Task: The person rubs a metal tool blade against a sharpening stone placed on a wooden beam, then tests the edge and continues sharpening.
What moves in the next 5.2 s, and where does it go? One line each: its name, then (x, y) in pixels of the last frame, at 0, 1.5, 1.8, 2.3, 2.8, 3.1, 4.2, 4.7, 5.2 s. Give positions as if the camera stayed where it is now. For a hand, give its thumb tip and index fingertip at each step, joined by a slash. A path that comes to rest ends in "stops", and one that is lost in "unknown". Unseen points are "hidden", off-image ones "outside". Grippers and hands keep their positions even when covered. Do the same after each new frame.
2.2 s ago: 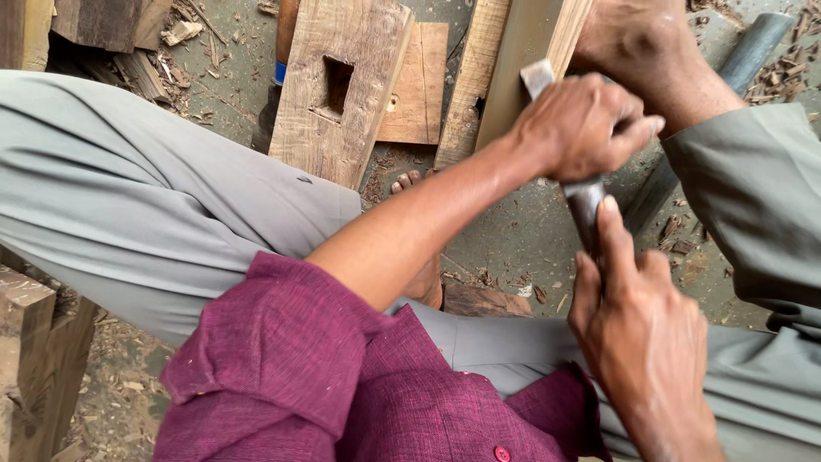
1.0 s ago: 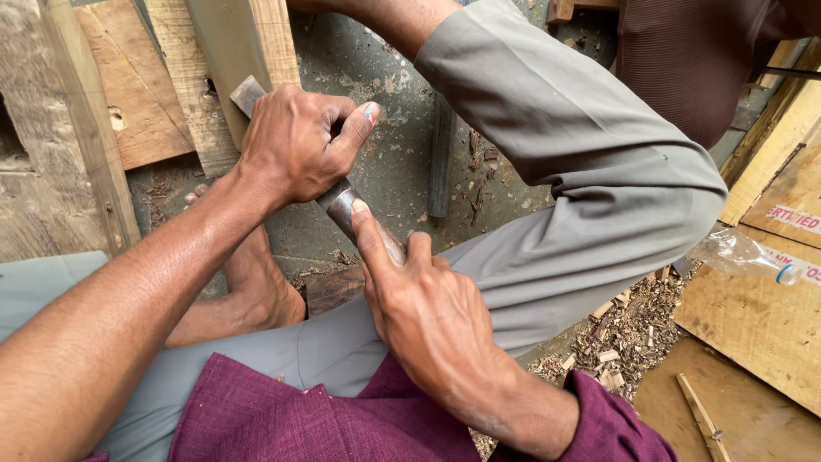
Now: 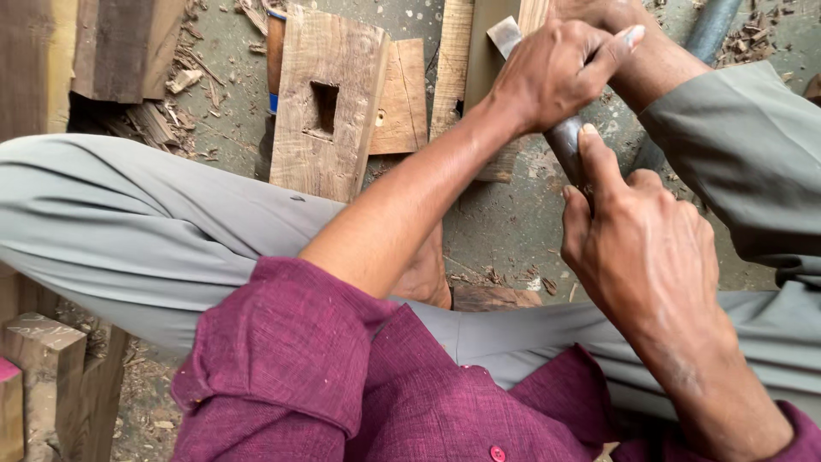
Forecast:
chisel with wooden handle: (563, 135) (631, 96) (576, 228) (595, 138) (590, 123) (564, 202) (557, 163) (549, 235) (561, 140)
left hand: (635, 45)/(595, 90) outside/(633, 39) (618, 139)/(582, 182) (646, 47)/(609, 83) (645, 41)/(597, 85) (617, 124)/(571, 163) (622, 83)/(570, 123) (608, 166)/(560, 198) (619, 61)/(582, 88)
right hand: (572, 202)/(587, 141) (656, 156)/(647, 87) (605, 284)/(597, 217) (614, 204)/(609, 139) (607, 189)/(614, 126) (573, 267)/(581, 200) (567, 227)/(578, 160) (553, 294)/(569, 226) (581, 199)/(603, 129)

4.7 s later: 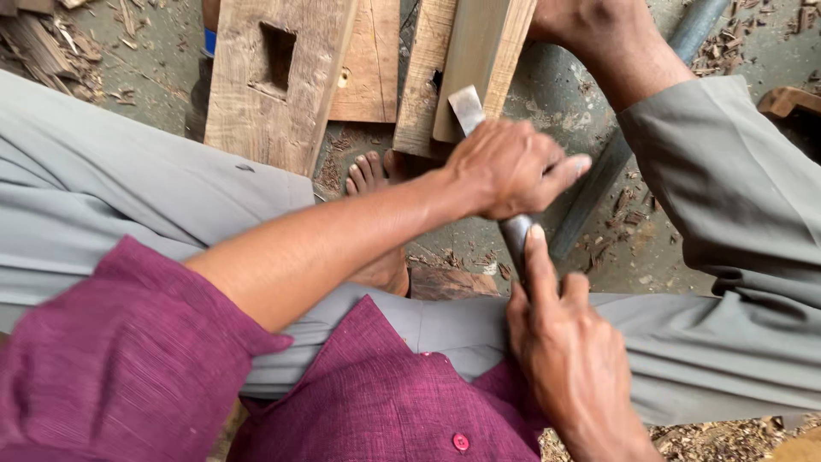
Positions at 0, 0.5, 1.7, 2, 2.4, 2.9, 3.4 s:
chisel with wooden handle: (516, 230) (540, 132) (541, 165) (531, 182) (555, 148) (513, 237) (538, 145)
left hand: (580, 164)/(528, 190) (606, 52)/(563, 75) (610, 91)/(553, 120) (593, 106)/(543, 135) (619, 64)/(572, 98) (575, 172)/(534, 194) (598, 72)/(565, 98)
right hand: (516, 293)/(539, 225) (556, 201)/(589, 129) (553, 233)/(571, 168) (543, 251)/(563, 184) (566, 215)/(586, 148) (521, 304)/(541, 231) (547, 204)/(568, 157)

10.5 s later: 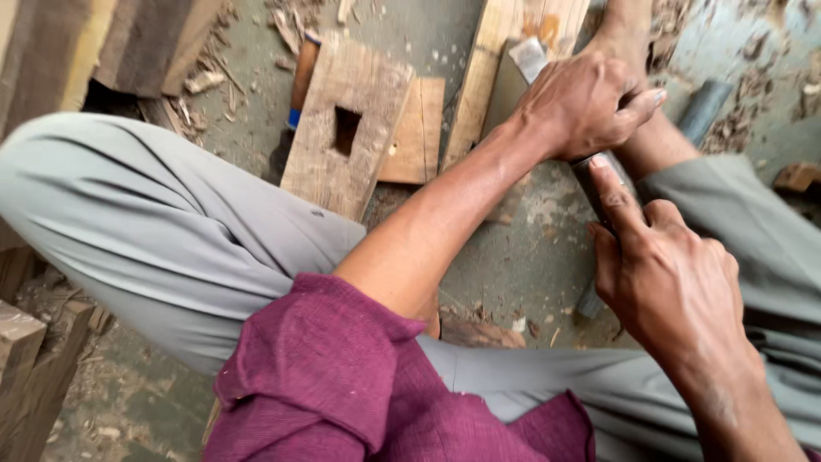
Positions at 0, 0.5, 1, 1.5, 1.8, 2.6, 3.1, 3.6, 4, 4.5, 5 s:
chisel with wooden handle: (594, 166) (566, 281) (576, 194) (551, 256) (554, 211) (535, 280) (562, 208) (572, 211) (549, 295) (565, 212) (572, 197)
left hand: (652, 99)/(602, 125) (615, 225)/(582, 242) (631, 137)/(589, 161) (603, 202)/(563, 220) (615, 162)/(573, 181) (591, 225)/(571, 233) (620, 151)/(574, 177) (627, 145)/(581, 172) (597, 228)/(562, 250) (623, 148)/(580, 172) (637, 143)/(591, 165)
right hand: (602, 237)/(598, 166) (571, 349)/(574, 280) (582, 266)/(584, 201) (551, 314)/(557, 251) (557, 278)/(564, 215) (533, 343)/(541, 277) (567, 278)/(569, 214) (593, 277)/(586, 211) (559, 362)/(558, 290) (579, 284)/(577, 212) (588, 264)/(584, 194)

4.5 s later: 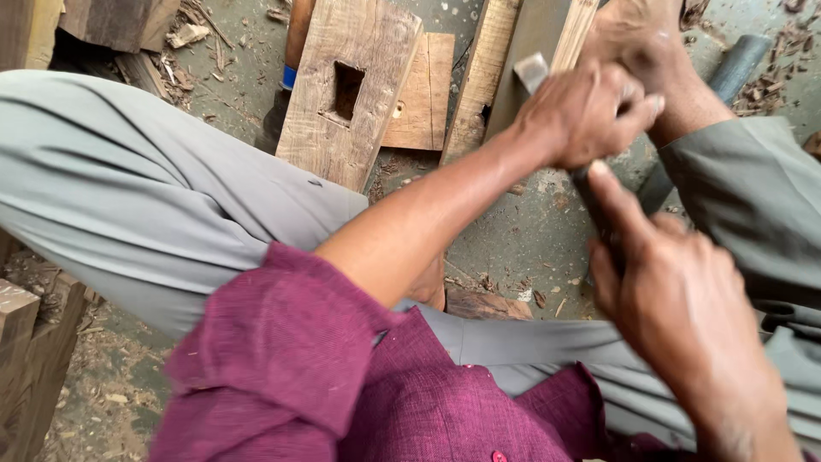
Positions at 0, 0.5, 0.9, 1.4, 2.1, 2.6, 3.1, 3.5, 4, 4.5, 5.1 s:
chisel with wooden handle: (586, 177) (595, 161) (559, 267) (585, 183) (592, 181) (581, 179) (546, 250) (596, 118) (567, 183) (544, 273) (573, 159)
left hand: (652, 106)/(603, 133) (669, 100)/(615, 126) (633, 205)/(582, 221) (658, 122)/(599, 147) (662, 118)/(608, 145) (650, 119)/(600, 136) (618, 195)/(572, 206) (669, 61)/(621, 75) (645, 131)/(604, 142) (615, 218)/(562, 228) (661, 103)/(607, 118)
right hand: (601, 254)/(602, 177) (613, 234)/(613, 157) (555, 325)/(565, 256) (594, 257)/(598, 185) (603, 254)/(603, 178) (587, 245)/(595, 173) (544, 306)/(559, 233) (591, 190)/(607, 108) (564, 245)/(581, 175) (537, 321)/(555, 250) (581, 234)/(595, 157)

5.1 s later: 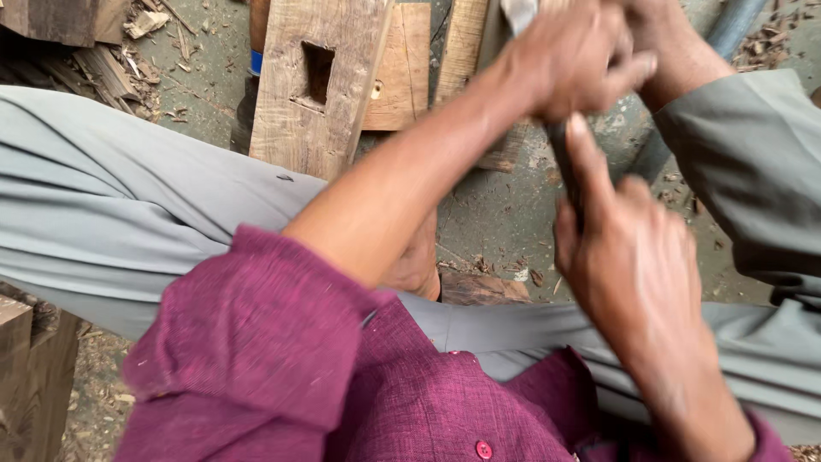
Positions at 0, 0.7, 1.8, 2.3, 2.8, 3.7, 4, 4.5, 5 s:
chisel with wooden handle: (562, 131) (579, 78) (727, 215) (714, 220) (665, 222) (593, 119) (567, 239) (588, 122) (586, 143)
rectangular sharpening stone: (496, 45) (496, 45) (487, 223) (488, 184) (497, 148) (523, 43) stops
left hand: (656, 63)/(600, 83) (654, 18)/(604, 43) (498, 220)/(506, 210) (489, 172)/(478, 167) unknown
right hand: (571, 212)/(583, 127) (583, 166)/(594, 75) (684, 282)/(751, 240) (674, 287)/(764, 250) (638, 285)/(722, 239) (609, 205)/(626, 151) (574, 297)/(589, 246) (597, 204)/(614, 143) (589, 222)/(608, 166)

